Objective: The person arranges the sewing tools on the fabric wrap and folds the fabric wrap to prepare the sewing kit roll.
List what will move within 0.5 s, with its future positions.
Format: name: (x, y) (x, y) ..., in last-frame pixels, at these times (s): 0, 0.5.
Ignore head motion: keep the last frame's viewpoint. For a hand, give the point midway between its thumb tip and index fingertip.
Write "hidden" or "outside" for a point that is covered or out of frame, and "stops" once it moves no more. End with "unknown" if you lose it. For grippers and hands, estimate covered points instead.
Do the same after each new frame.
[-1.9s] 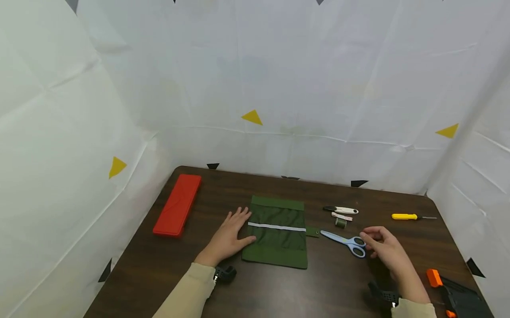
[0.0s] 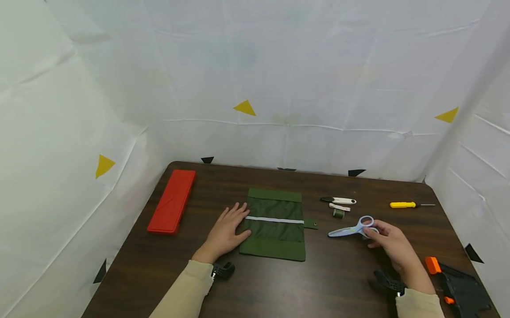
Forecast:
light blue scissors: (355, 230) (363, 220)
right hand: (358, 224) (365, 212)

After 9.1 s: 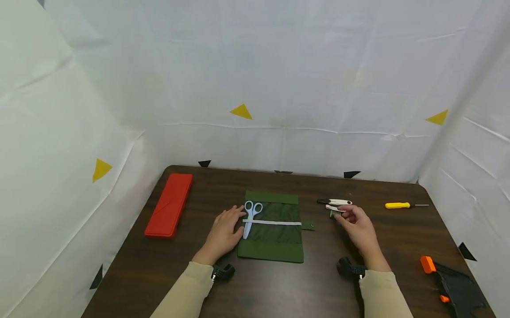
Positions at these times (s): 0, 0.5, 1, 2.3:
green thread spool: (335, 215) (334, 216) (334, 216) (319, 205)
right hand: (335, 210) (333, 213) (332, 214) (318, 202)

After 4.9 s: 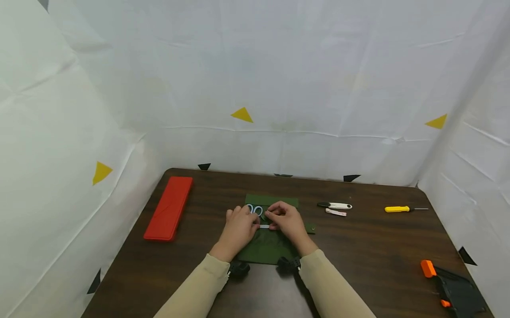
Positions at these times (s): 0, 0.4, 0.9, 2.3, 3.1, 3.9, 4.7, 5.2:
green thread spool: (265, 216) (265, 218) (264, 219) (263, 221) (264, 223) stops
left hand: (261, 222) (261, 222) (261, 221) (261, 219) (259, 224) (258, 224) (259, 222) (248, 217)
right hand: (268, 210) (266, 212) (266, 214) (265, 216) (263, 220) stops

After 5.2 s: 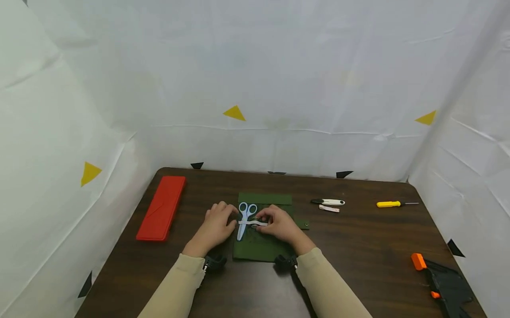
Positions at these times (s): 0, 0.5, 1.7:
right hand: (258, 220) (257, 221) (295, 201)

